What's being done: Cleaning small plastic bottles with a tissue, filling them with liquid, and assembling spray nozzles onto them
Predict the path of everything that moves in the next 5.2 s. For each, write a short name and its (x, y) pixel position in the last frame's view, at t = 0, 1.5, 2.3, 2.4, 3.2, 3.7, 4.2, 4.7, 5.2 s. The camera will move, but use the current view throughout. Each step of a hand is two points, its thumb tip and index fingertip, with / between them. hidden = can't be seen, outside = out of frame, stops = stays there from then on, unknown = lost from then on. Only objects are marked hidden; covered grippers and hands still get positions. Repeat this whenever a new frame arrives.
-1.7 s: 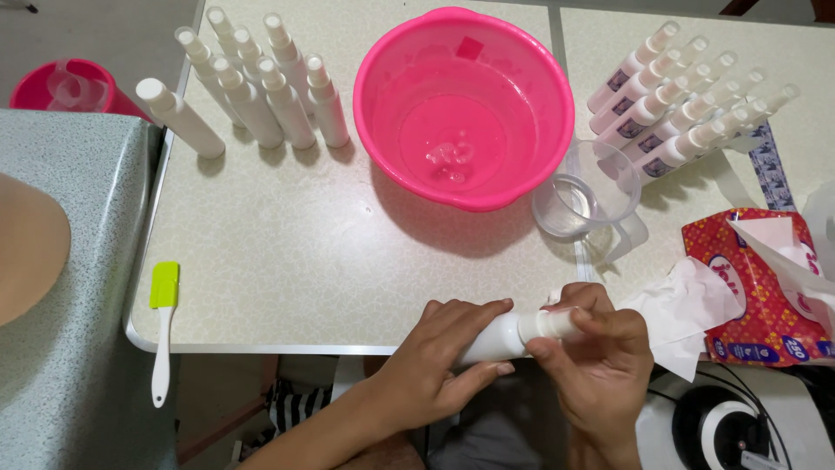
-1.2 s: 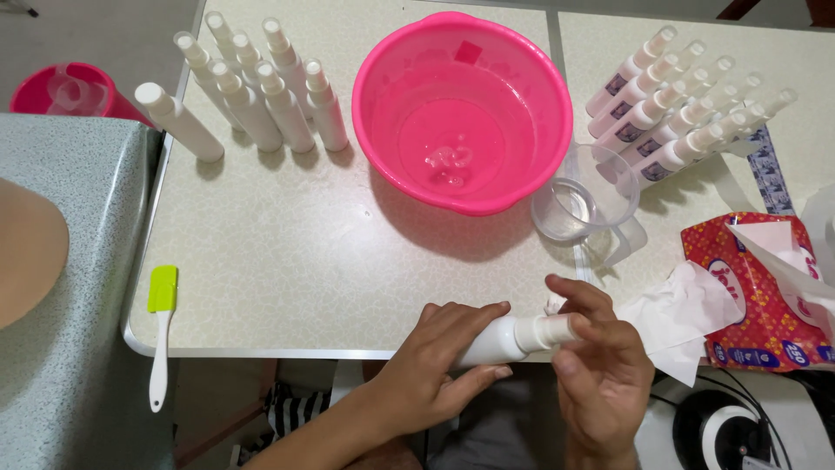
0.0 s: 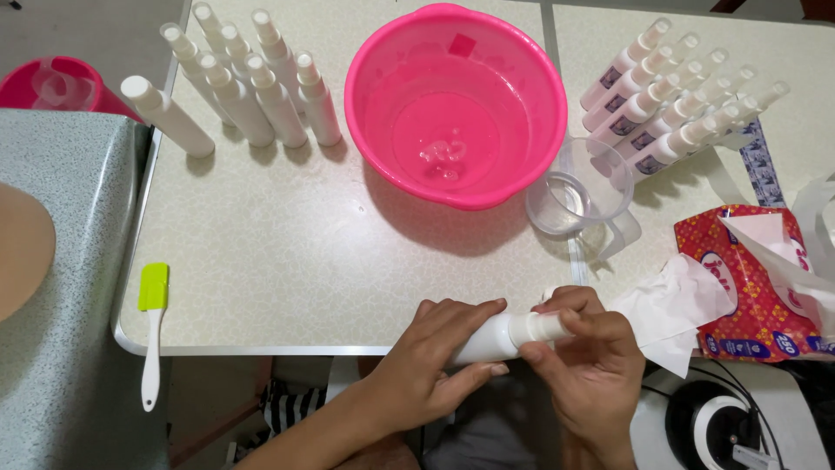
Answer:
white spray bottle: (496, 338) (500, 341) (438, 293) (439, 291) (438, 292) (439, 290) (437, 309) (456, 335) (448, 341)
left hand: (504, 376)/(502, 306) (502, 372)/(514, 319) (458, 299)/(438, 266) (457, 298)/(437, 267) (465, 306)/(433, 258) (464, 298)/(447, 269) (479, 322)/(466, 301) (511, 344)/(485, 323) (497, 337)/(478, 329)
right hand: (530, 347)/(567, 321) (531, 344)/(569, 315) (644, 329)/(603, 338) (640, 333)/(603, 337) (600, 368)/(604, 348) (579, 371)/(593, 361) (581, 364)/(601, 344) (529, 352)/(562, 332) (500, 354)/(555, 336)

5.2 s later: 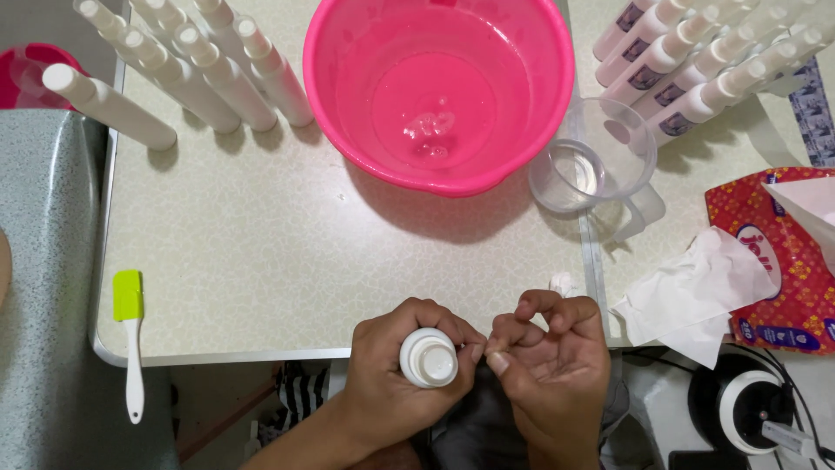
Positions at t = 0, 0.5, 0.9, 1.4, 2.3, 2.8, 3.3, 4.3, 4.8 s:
white spray bottle: (425, 356) (443, 380) (395, 327) (393, 334) (465, 360) (469, 439) (467, 406) (433, 308) (455, 321)
left hand: (483, 349)/(460, 342) (485, 376)/(468, 359) (457, 323)/(428, 312) (465, 357)/(422, 330) (508, 382)/(490, 349) unknown
right hand: (493, 358)/(557, 336) (490, 365)/(556, 327) (510, 348)/(560, 321) (465, 374)/(497, 369) (477, 375)/(499, 344) (477, 457)/(443, 399) (465, 437)/(455, 380) (709, 326)/(769, 338) (679, 308)/(692, 325)

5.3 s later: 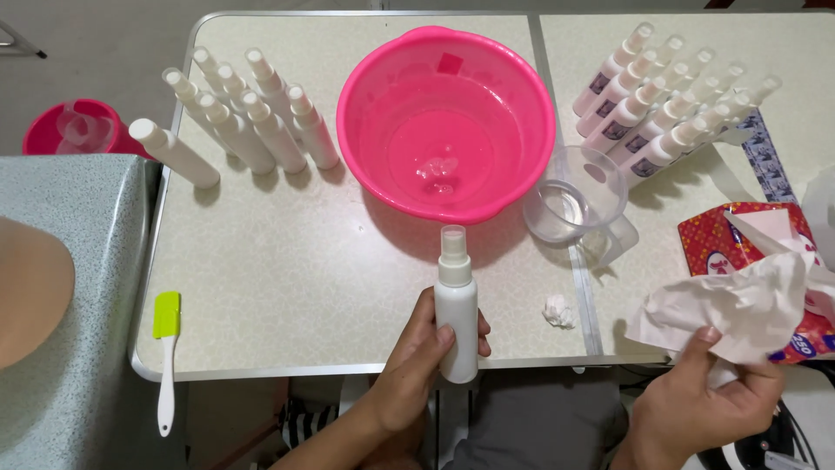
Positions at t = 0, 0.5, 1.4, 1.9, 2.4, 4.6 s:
white spray bottle: (455, 313) (449, 298) (528, 327) (495, 397) (447, 362) (420, 344)
white tissue sheet: (724, 309) (460, 348) (571, 345) (527, 397) (471, 394) (460, 392)
left hand: (450, 328)/(470, 303) (420, 392)/(466, 299) (443, 382)/(490, 305) (441, 428)/(508, 353) (459, 409)/(494, 359) (473, 366)/(463, 354)
right hand: (719, 326)/(734, 343) (475, 383)/(468, 353) (522, 355)/(553, 299) unknown

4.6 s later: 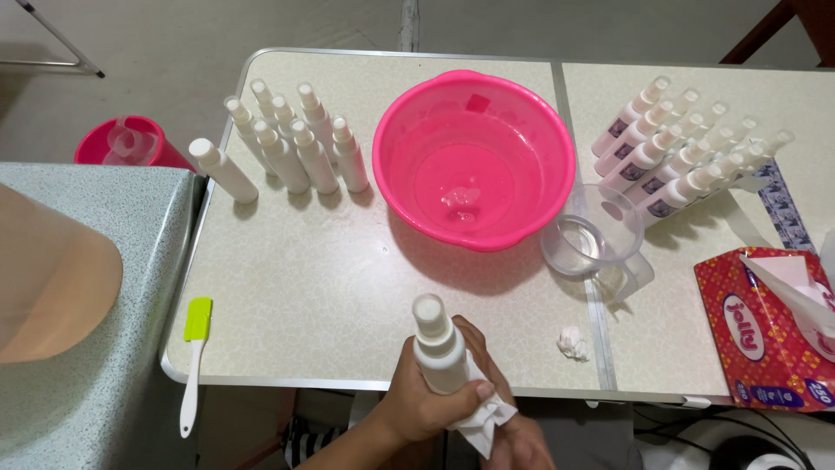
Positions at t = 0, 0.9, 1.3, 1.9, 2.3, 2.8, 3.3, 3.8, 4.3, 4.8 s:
white spray bottle: (442, 362) (507, 365) (506, 402) (503, 397) (505, 438) (500, 352) (530, 442) (501, 430) (499, 366) (521, 438)
white tissue sheet: (480, 410) (478, 438) (473, 456) (478, 452) (485, 443) (484, 405) (485, 446) (476, 430) (478, 428) (476, 441)
left hand: (493, 386)/(483, 374) (515, 425)/(489, 408) outside/(483, 445) (513, 444)/(491, 429) (527, 461)/(545, 436) (501, 385)/(492, 362) outside/(492, 463) (520, 456)/(528, 431) (504, 413)/(488, 397) outside/(492, 462)

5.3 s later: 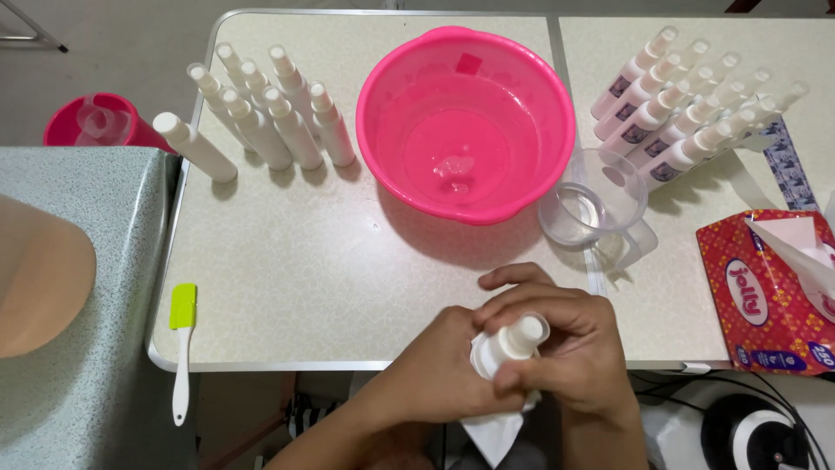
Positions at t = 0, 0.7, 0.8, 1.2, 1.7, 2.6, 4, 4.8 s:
white spray bottle: (500, 350) (506, 289) (515, 282) (575, 239) (486, 260) (511, 295) (504, 310) (634, 326)
white tissue sheet: (493, 424) (492, 373) (493, 377) (478, 294) (469, 297) (458, 300) (467, 326) (441, 284)
left hand: (526, 386)/(527, 359) (511, 344)/(487, 348) (520, 342)/(485, 350) (456, 257)/(495, 254) (442, 260)/(488, 243) (453, 272)/(480, 255) (460, 287)/(477, 285) (417, 274)/(428, 268)
right hand: (497, 380)/(494, 326) (525, 243)/(523, 225) (530, 228)/(534, 215) (590, 194)/(611, 170) (480, 272)/(504, 217) (515, 313)/(558, 272) (504, 323)/(551, 289) (661, 336)/(704, 322)

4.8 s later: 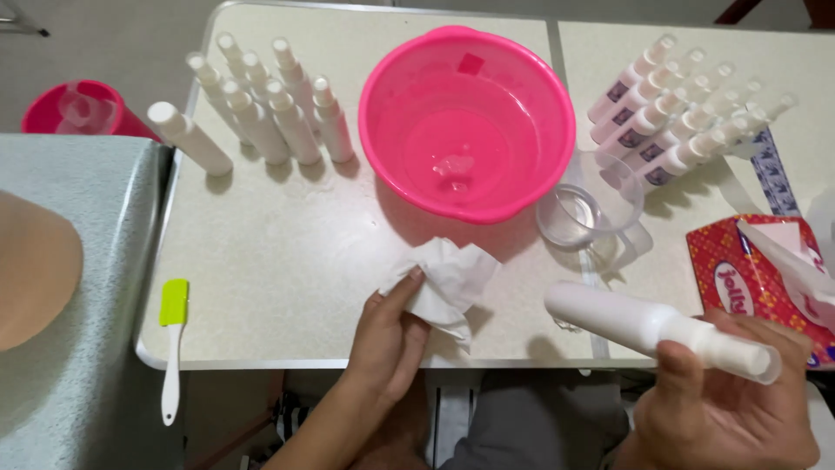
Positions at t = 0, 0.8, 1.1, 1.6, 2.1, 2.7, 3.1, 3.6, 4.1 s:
white spray bottle: (639, 325) (570, 403) (568, 397) (543, 405) (584, 380) (543, 403) (509, 415) (510, 433) (507, 418)
white tissue sheet: (446, 282) (556, 370) (542, 388) (516, 391) (547, 402) (508, 401) (484, 416) (485, 435) (483, 426)
left hand: (422, 271)/(432, 265) (541, 417)/(557, 345) (517, 403)/(543, 385) outside/(552, 371) (522, 417)/(556, 411) (538, 452)/(559, 379) (526, 461)/(546, 402) outside/(533, 437) outside/(537, 437)
right hand: (667, 335)/(706, 322) (581, 413)/(600, 395) (589, 401)/(599, 376) (570, 419)/(579, 379) (608, 383)/(621, 365) (568, 413)/(580, 381) (516, 438)/(536, 386) (518, 456)/(529, 402) (529, 432)/(552, 347)

